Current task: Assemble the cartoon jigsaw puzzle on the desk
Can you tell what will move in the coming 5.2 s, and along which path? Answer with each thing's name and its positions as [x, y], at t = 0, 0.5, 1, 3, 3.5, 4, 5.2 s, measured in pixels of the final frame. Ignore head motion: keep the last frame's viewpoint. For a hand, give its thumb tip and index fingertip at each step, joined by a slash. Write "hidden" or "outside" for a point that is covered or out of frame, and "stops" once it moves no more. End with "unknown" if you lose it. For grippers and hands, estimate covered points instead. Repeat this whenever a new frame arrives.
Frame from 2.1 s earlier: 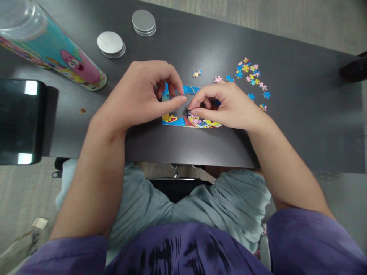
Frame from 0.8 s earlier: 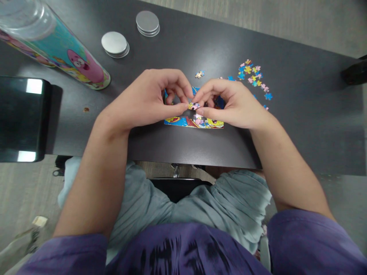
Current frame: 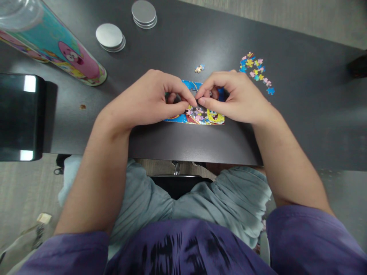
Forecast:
right hand: [190, 109]/[197, 102] [194, 105]/[198, 102] [195, 97]/[198, 95] [253, 49]/[253, 47] [254, 51]/[253, 50] [267, 54]/[270, 52] [216, 91]/[227, 73]

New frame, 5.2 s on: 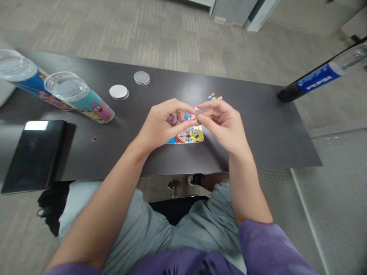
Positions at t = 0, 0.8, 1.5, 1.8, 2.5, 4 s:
pink and white jigsaw piece: [194, 118] [193, 124] [189, 127] [186, 128] [188, 130] [193, 128]
left hand: [195, 124]/[195, 116] [193, 129]/[187, 123] [192, 130]/[190, 127] [186, 130]/[188, 128] [187, 134]/[188, 131] [189, 127]/[194, 128]
right hand: [190, 122]/[196, 110] [195, 119]/[194, 115] [196, 125]/[197, 121] [204, 126]/[204, 122] [201, 130]/[204, 124] [198, 131]/[197, 129]

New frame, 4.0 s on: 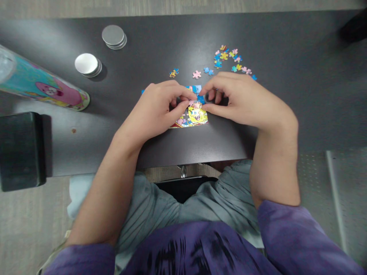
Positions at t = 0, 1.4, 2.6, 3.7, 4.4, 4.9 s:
left hand: [186, 104]/[194, 104] [187, 108]/[192, 100] [188, 110]/[195, 102] [177, 102]/[190, 95] [167, 87]/[170, 89] [170, 90]/[171, 91]
right hand: [198, 109]/[198, 105] [200, 109]/[191, 114] [199, 114]/[191, 119] [238, 81]/[239, 77] [265, 85]/[263, 81] [244, 82]/[241, 75]

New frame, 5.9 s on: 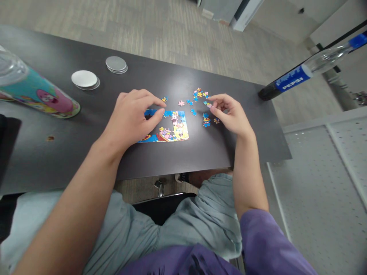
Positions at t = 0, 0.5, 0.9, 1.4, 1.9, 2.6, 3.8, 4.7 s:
pink jigsaw piece: [209, 105] [168, 116] [167, 125] [167, 124] [166, 117] [164, 112] [167, 125] [167, 127]
left hand: [161, 109]/[165, 111] [156, 104]/[163, 105] [162, 106]/[167, 106] [164, 118]/[166, 113] [169, 125]/[168, 112] [168, 117]/[165, 110] [165, 124]/[161, 119] [169, 135]/[162, 128]
right hand: [205, 112]/[205, 105] [163, 119]/[173, 109] [163, 128]/[169, 121] [162, 126]/[166, 119] [161, 117]/[167, 106] [163, 124]/[169, 109] [162, 126]/[165, 115] [161, 127]/[165, 115]

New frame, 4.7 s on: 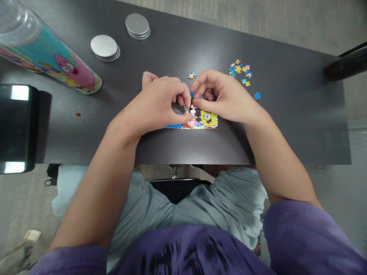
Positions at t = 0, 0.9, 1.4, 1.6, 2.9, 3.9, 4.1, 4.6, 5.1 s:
pink jigsaw piece with yellow patch: [246, 68] [246, 68] [246, 68] [248, 67] [247, 66] [201, 113] [200, 114] [198, 118] [198, 118]
left hand: [194, 120]/[186, 111] [192, 112]/[188, 109] [190, 110]/[189, 108] [190, 111]/[189, 108] [192, 106]/[188, 107] [187, 99]/[187, 102] stops
right hand: [186, 110]/[192, 96] [234, 59]/[235, 62] [248, 67]/[245, 62] [248, 68]/[245, 64] [238, 71]/[243, 65] [195, 117]/[195, 108] [194, 118]/[195, 109] [196, 117]/[194, 112] [193, 122]/[200, 115]

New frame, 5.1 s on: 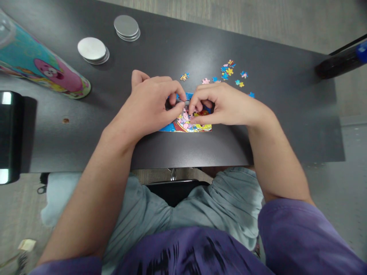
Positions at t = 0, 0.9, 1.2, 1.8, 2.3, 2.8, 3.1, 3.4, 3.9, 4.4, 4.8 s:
pale pink jigsaw piece: [206, 81] [206, 81] [206, 81] [205, 81] [208, 84] [197, 100] [190, 110] [189, 110] [190, 110] stops
left hand: [181, 103]/[182, 105] [179, 105]/[180, 99] [181, 126]/[176, 92] [178, 126]/[178, 100] [186, 114]/[177, 95] [180, 104]/[182, 95] [188, 115]/[186, 104] [188, 117]/[186, 104] [187, 116]/[186, 107] [193, 119]/[194, 117] [185, 105]/[189, 101]
right hand: [188, 124]/[194, 117] [217, 63]/[232, 65] [224, 65]/[233, 66] [201, 88]/[203, 81] [203, 92]/[209, 86] [191, 104]/[195, 91] [188, 114]/[190, 102] [189, 114]/[191, 104] [188, 108]/[193, 101] [197, 94]/[204, 91] [203, 82]/[210, 82]

